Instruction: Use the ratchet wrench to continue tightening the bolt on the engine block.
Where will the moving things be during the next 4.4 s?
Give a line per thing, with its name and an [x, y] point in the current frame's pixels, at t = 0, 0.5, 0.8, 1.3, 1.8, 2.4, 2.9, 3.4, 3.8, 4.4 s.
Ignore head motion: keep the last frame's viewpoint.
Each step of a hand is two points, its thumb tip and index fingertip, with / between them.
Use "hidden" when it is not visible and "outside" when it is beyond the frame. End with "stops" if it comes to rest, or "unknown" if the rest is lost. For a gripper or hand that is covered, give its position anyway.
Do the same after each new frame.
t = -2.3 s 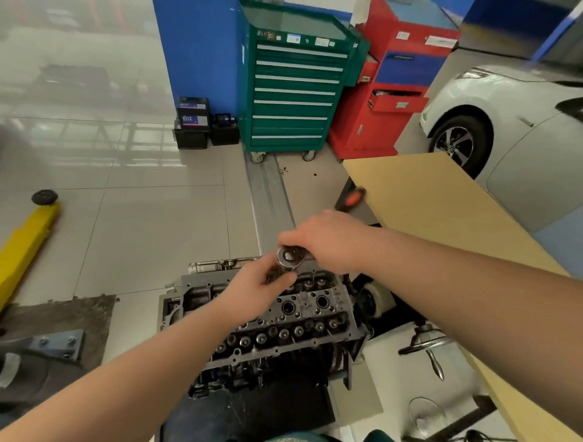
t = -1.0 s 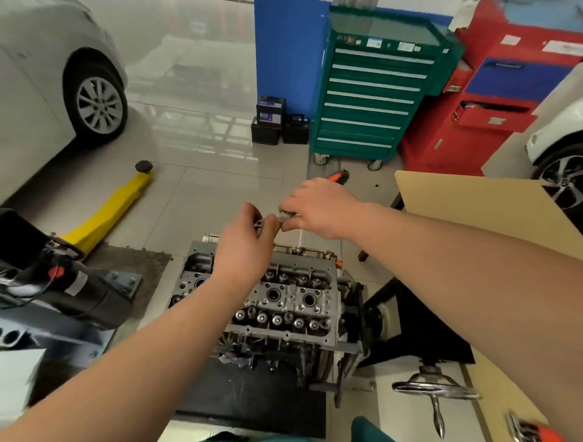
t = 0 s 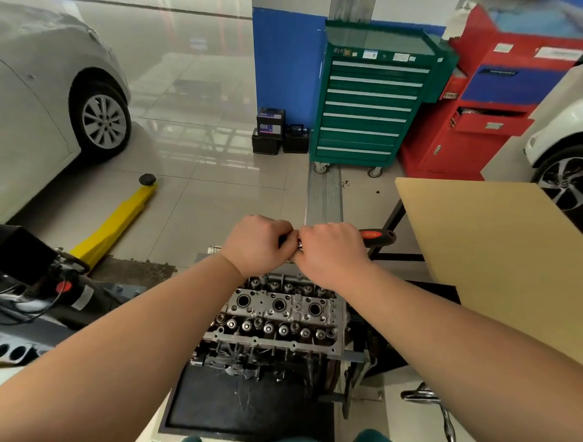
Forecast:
ratchet wrench with black and orange handle: [332, 241] [321, 239] [321, 240] [296, 216] [296, 196] [259, 203] [248, 207] [239, 205] [260, 261] [269, 236]
long metal socket extension: [265, 262] [265, 266] [263, 269] [262, 272] [261, 248] [216, 250] [210, 256] [209, 261] [221, 260] [219, 255]
left hand: [293, 230]/[276, 247] [248, 252]/[260, 245] [274, 270]/[280, 263] [269, 274]/[271, 272] [264, 266]/[274, 253] [213, 303]/[205, 254] [210, 301]/[199, 253] [212, 302]/[194, 260] [235, 263]/[240, 245] [230, 250]/[239, 249]
right hand: [293, 244]/[307, 246] [286, 254]/[312, 249] [258, 260]/[261, 239] [257, 269]/[259, 244] [252, 238]/[266, 228] [219, 242]/[229, 231] [212, 249]/[220, 240] [212, 258]/[217, 247] [203, 246]/[233, 236] [229, 249]/[234, 230]

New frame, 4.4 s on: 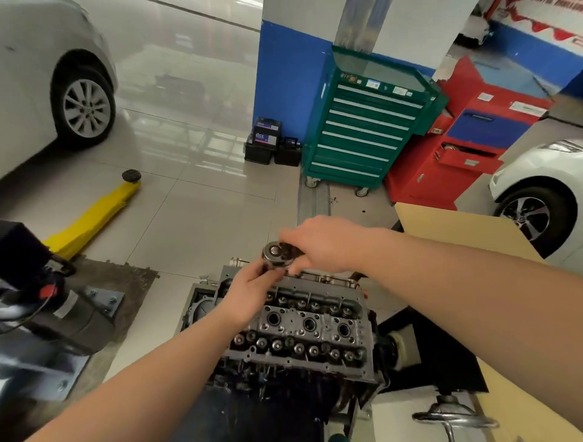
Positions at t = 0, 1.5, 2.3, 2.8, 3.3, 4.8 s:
ratchet wrench with black and orange handle: [328, 259] [333, 266] [307, 227] [309, 227] [299, 224] [317, 260]
long metal socket extension: [269, 273] [265, 277] [265, 275] [264, 276] [264, 278] [254, 279]
left hand: [282, 269]/[288, 267] [274, 276]/[273, 278] [281, 273]/[274, 277] [276, 280]/[270, 283] [277, 282]/[267, 286] [264, 280]/[265, 279]
right hand: [286, 269]/[290, 249] [295, 265]/[284, 253] [286, 255]/[278, 248] [284, 260]/[275, 252] [285, 257]/[267, 258] [272, 272]/[271, 261]

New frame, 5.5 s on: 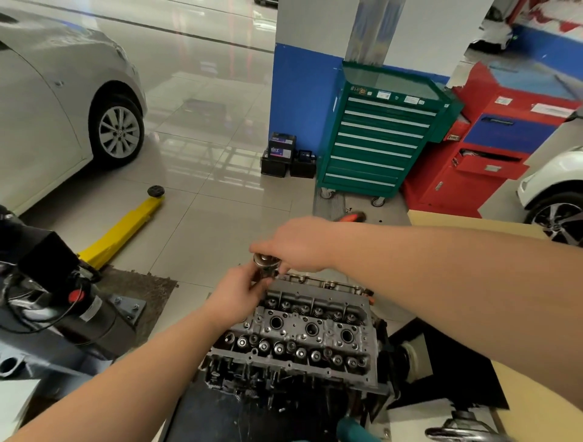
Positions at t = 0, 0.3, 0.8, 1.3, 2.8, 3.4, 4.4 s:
ratchet wrench with black and orange handle: [310, 239] [317, 311] [329, 301] [309, 312] [312, 246] [320, 261] [300, 226]
left hand: [271, 279]/[275, 273] [265, 285]/[270, 290] [273, 281]/[274, 275] [255, 285]/[259, 288] [267, 284]/[269, 275] [269, 278]/[273, 267] [273, 286]/[270, 283]
right hand: [278, 260]/[263, 252] [266, 288]/[270, 265] [271, 282]/[285, 265] [255, 282]/[269, 266] [271, 268]/[269, 253] [273, 267]/[284, 251] [280, 259]/[266, 249]

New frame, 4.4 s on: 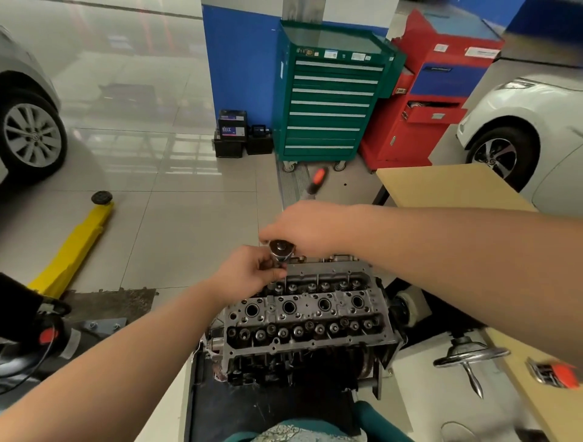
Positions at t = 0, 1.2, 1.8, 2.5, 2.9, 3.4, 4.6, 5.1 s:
ratchet wrench with black and orange handle: [302, 208] [302, 211] [308, 217] [305, 215] [323, 236] [333, 277] [328, 249] [340, 294]
right hand: [288, 246]/[273, 239] [283, 257]/[271, 240] [284, 254]/[273, 243] [284, 255]/[274, 240] [283, 263]/[277, 250] [278, 271]/[280, 242] [282, 265]/[280, 242] [278, 273]/[291, 252]

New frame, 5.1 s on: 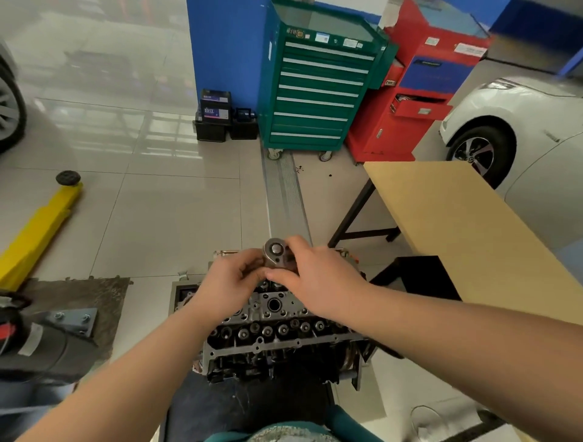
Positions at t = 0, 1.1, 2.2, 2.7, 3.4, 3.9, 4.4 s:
ratchet wrench with black and orange handle: [330, 296] [309, 215] [327, 223] [320, 225] [290, 225] [274, 230] [257, 223]
long metal socket extension: [270, 271] [260, 273] [271, 260] [264, 267] [226, 267] [209, 272] [202, 278]
left hand: [264, 271]/[274, 264] [267, 254]/[270, 245] [276, 216]/[273, 241] [267, 274]/[274, 266] [204, 305]/[194, 285] [221, 327]/[209, 299] [222, 325]/[206, 295]
right hand: [265, 274]/[279, 250] [287, 256]/[284, 231] [275, 255]/[287, 236] [268, 263]/[253, 243] [228, 255]/[224, 245] [212, 264]/[210, 251] [201, 272]/[200, 257]

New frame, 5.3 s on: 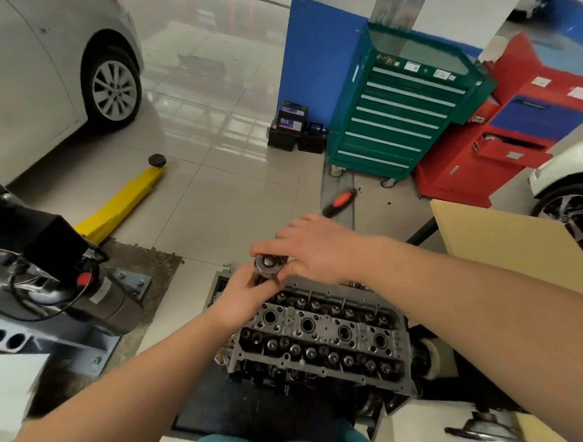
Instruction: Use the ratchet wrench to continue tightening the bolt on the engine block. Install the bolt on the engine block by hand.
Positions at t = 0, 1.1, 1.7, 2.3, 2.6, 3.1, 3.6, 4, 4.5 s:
ratchet wrench with black and orange handle: [307, 230] [322, 239] [333, 240] [469, 311] [516, 358] [492, 362] [492, 366] [486, 360] [486, 360]
long metal socket extension: [261, 281] [254, 281] [266, 275] [263, 271] [257, 266] [257, 263] [256, 264] [262, 270] [262, 274]
left hand: [286, 275]/[290, 272] [257, 253]/[282, 253] [268, 251]/[276, 273] [258, 246]/[271, 278] [251, 245]/[266, 266] [249, 245]/[270, 265] [248, 244]/[268, 264] [256, 254]/[277, 270] [251, 290]/[266, 280]
right hand: [272, 269]/[249, 243] [255, 274]/[275, 260] [263, 252]/[280, 256] [426, 285]/[429, 273] [477, 327]/[483, 315] [457, 330]/[471, 325] [457, 337]/[476, 323] [345, 271]/[349, 241] [251, 266]/[259, 253]

